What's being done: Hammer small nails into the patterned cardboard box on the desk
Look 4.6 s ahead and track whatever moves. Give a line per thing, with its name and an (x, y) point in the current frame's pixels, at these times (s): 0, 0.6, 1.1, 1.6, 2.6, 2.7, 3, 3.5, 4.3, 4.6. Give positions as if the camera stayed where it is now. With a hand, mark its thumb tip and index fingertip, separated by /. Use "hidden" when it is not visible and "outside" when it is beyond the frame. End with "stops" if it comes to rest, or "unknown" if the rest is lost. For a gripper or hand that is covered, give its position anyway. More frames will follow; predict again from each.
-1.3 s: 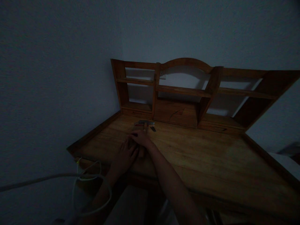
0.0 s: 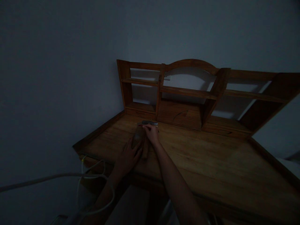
right hand: (144, 126)/(143, 126) (141, 130)/(140, 130) (140, 132)/(140, 133) (140, 133)/(139, 134) (137, 139)/(138, 139) (137, 140)/(138, 139) (138, 141)/(138, 140) (138, 144)/(138, 144) (138, 138)/(139, 139) (137, 143)/(139, 143)

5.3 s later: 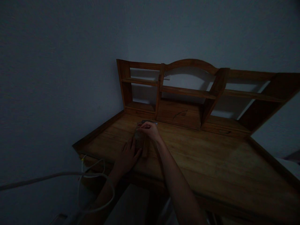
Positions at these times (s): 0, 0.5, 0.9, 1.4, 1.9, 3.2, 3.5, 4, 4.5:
right hand: (138, 130)/(141, 129) (137, 133)/(138, 134) (136, 140)/(136, 140) (137, 138)/(137, 139) (137, 136)/(138, 137) (142, 129)/(143, 131) (143, 129)/(144, 130) (141, 130)/(143, 131) (145, 128)/(146, 129)

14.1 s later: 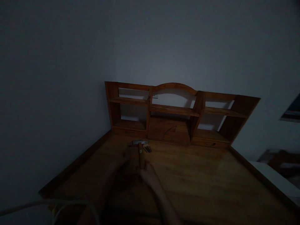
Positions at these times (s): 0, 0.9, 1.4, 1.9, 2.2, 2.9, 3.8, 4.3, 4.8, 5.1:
wooden-handled hammer: (141, 155) hidden hidden (214, 169) (213, 167) (213, 168) (213, 168) (213, 169) (204, 161) (198, 156)
patterned cardboard box: (130, 164) (151, 164) (175, 167) (177, 171) stops
left hand: (135, 156)/(134, 154) (153, 156)/(158, 157) (177, 166)/(175, 158) (155, 146)/(153, 145) (147, 145)/(146, 145) (148, 143)/(148, 144) (171, 150)/(170, 149) (171, 151)/(170, 150) stops

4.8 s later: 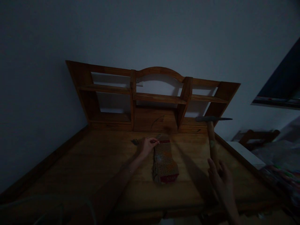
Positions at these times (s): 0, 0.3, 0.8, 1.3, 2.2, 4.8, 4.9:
wooden-handled hammer: (191, 147) (186, 144) (176, 145) (181, 141) (178, 149) (195, 149) (195, 148)
left hand: (159, 142)/(158, 141) (160, 142)/(158, 143) (159, 142)/(158, 143) (159, 143)/(159, 143) (159, 143)/(158, 143) (147, 142)/(144, 144) (146, 143)/(144, 144)

